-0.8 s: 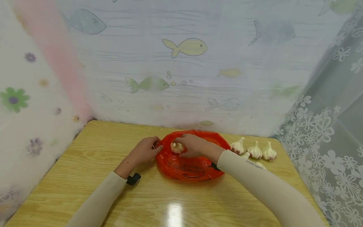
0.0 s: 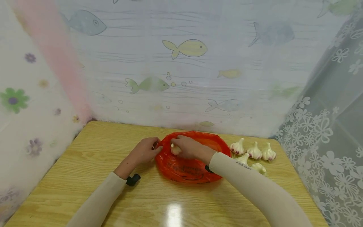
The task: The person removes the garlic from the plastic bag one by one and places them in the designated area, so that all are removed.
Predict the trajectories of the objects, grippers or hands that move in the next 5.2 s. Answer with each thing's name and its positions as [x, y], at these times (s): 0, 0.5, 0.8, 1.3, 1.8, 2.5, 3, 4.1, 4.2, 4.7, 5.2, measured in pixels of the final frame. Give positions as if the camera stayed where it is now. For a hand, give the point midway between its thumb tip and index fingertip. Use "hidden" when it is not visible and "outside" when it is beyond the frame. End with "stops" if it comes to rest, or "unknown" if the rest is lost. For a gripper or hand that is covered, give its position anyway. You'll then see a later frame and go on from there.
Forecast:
white garlic bulb: [176, 149] [176, 150] [176, 150] [180, 146] [187, 143] [199, 142] [212, 144] [241, 150] [244, 151] [256, 150] [267, 152]
right hand: [172, 149] [173, 150] [173, 152] [176, 148] [183, 146] [195, 144] [208, 146] [239, 152] [241, 152] [255, 149] [266, 151]

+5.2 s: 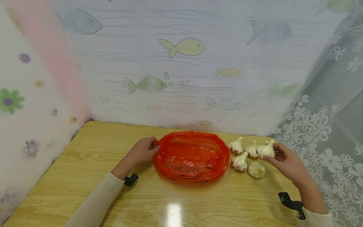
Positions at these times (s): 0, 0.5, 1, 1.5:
white garlic bulb: [265, 151] [272, 156] [273, 163] [274, 166]
right hand: [265, 150] [270, 153] [270, 160] [272, 164]

